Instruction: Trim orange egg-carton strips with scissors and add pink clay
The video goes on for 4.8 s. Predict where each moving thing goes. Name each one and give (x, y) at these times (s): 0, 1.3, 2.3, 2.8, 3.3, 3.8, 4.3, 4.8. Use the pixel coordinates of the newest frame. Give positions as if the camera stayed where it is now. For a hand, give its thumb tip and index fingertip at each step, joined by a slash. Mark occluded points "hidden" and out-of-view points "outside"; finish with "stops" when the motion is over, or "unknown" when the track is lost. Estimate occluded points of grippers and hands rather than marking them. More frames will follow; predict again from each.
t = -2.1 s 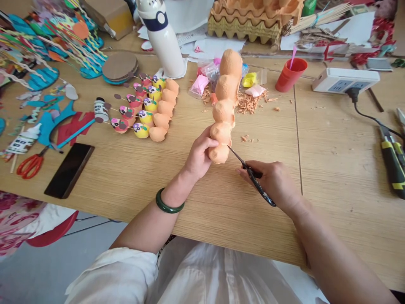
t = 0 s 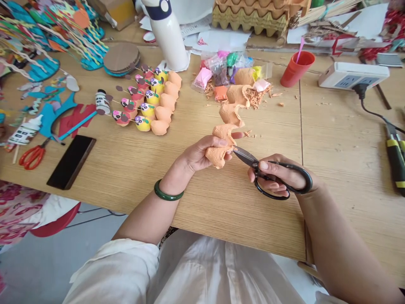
orange egg-carton strip: (230, 116) (215, 105) (225, 117) (221, 115) (224, 121) (224, 124) (212, 109) (209, 102)
black-handled scissors: (269, 172) (261, 165) (258, 169) (263, 167) (261, 168) (258, 167) (265, 163) (260, 168)
left hand: (229, 143)/(237, 138) (234, 135)/(231, 123) (239, 142)/(240, 135) (244, 143)/(239, 123) (242, 142)/(243, 134) (243, 142)/(243, 133) (239, 137)/(231, 117) (242, 138)/(228, 116)
right hand: (255, 165)/(250, 181) (244, 162)/(248, 170) (235, 170)/(238, 158) (256, 143)/(255, 169) (242, 160)/(253, 173) (239, 159)/(254, 174) (247, 156)/(245, 162) (238, 164)/(251, 174)

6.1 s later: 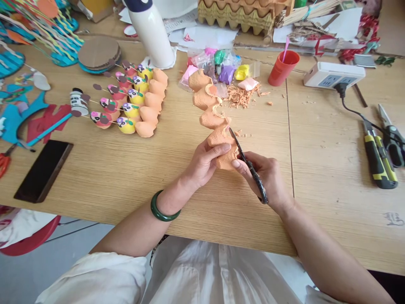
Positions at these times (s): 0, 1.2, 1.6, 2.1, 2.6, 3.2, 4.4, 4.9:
orange egg-carton strip: (214, 119) (190, 116) (185, 120) (174, 181) (172, 195) (193, 179) stops
black-handled scissors: (250, 167) (263, 151) (268, 151) (268, 152) (270, 151) (300, 137) (300, 133) (297, 134)
left hand: (233, 145)/(232, 131) (212, 128)/(207, 121) (210, 126)/(205, 121) (194, 176)/(195, 165) (181, 177)/(174, 159) (258, 165)/(253, 136) (258, 102)/(271, 94) (196, 140)/(210, 133)
right hand: (228, 163)/(239, 170) (268, 136)/(251, 144) (274, 130)/(253, 140) (276, 127)/(254, 141) (284, 122)/(258, 138) (325, 109)/(300, 120) (316, 113)/(302, 118) (311, 118)/(308, 112)

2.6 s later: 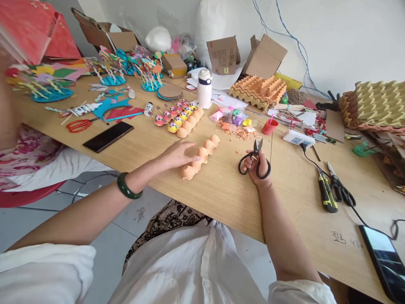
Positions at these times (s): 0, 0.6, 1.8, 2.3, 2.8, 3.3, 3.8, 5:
orange egg-carton strip: (201, 157) (217, 148) (217, 148) (217, 148) (226, 144) (235, 141) (246, 153) (259, 146)
black-handled scissors: (255, 160) (274, 160) (274, 159) (274, 161) (274, 161) (258, 156) (269, 162) (276, 162)
left hand: (202, 158)/(199, 149) (247, 175)/(248, 158) (253, 139)/(262, 137) (214, 145)/(222, 144) unknown
right hand: (263, 145)/(249, 152) (286, 148)/(274, 150) (284, 151)/(275, 150) (282, 154)/(279, 149) (281, 153)/(280, 149) (254, 148)/(253, 149) (263, 152)/(268, 155) (272, 152)/(274, 155)

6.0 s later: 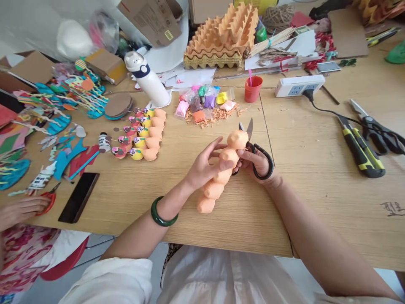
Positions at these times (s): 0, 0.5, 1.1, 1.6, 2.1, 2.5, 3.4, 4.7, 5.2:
orange egg-carton strip: (222, 171) (201, 182) (204, 177) (206, 165) (206, 162) (207, 164) (208, 166) (204, 166) (207, 169)
black-handled scissors: (252, 153) (243, 155) (247, 154) (243, 158) (243, 158) (245, 158) (244, 160) (246, 161) (245, 163)
left hand: (233, 158)/(226, 138) (214, 158)/(216, 151) (226, 171)/(225, 152) (230, 150)/(221, 143) (230, 145)/(219, 141) (230, 147)/(219, 141) (231, 148)/(222, 143) (223, 144)/(215, 142) (231, 148)/(218, 146)
right hand: (236, 151)/(236, 156) (241, 143)/(228, 150) (233, 152)/(231, 145) (231, 152)/(227, 161) (236, 155)/(223, 162) (236, 155)/(228, 164) (234, 150)/(239, 170) (243, 142)/(228, 167) (243, 143)/(228, 171)

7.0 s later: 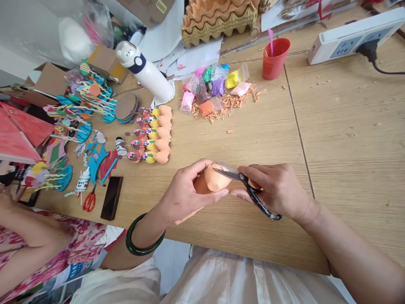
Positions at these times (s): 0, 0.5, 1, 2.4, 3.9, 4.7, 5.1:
orange egg-carton strip: (201, 189) (203, 191) (200, 192) (220, 167) (187, 181) (192, 173) (200, 178)
black-handled scissors: (249, 186) (247, 188) (245, 186) (277, 157) (252, 234) (259, 208) (259, 207)
left hand: (230, 190)/(223, 175) (232, 193)/(228, 177) (225, 190)/(223, 174) (229, 175)/(236, 178) (211, 185)/(216, 181) (205, 174)/(206, 174) (210, 176)/(208, 177)
right hand: (231, 189)/(241, 178) (226, 202)/(234, 176) (227, 192)/(237, 181) (256, 158)/(253, 146) (240, 221)/(238, 228) (240, 199)/(238, 192) (240, 202)/(240, 188)

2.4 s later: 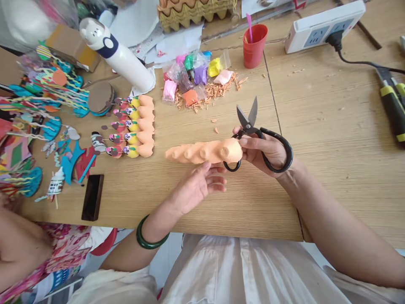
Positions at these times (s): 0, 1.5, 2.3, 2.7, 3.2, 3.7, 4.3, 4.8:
orange egg-carton strip: (204, 153) (172, 169) (177, 162) (184, 166) (168, 178) (196, 189) (183, 197) (179, 215)
black-handled scissors: (256, 139) (234, 210) (241, 188) (241, 188) (244, 175) (250, 146) (226, 183) (223, 219)
left hand: (213, 160)/(221, 164) (195, 171)/(201, 168) (190, 162)/(190, 162) (195, 163)/(193, 164) (208, 185)/(191, 170) (181, 171)/(197, 160) (186, 193)/(191, 179) (185, 220)/(188, 198)
right hand: (237, 142)/(235, 132) (221, 198)/(222, 208) (223, 181)/(222, 177) (223, 184)/(224, 173) (230, 170)/(228, 160) (231, 148)/(225, 138) (205, 169)/(214, 178) (201, 214)/(207, 212)

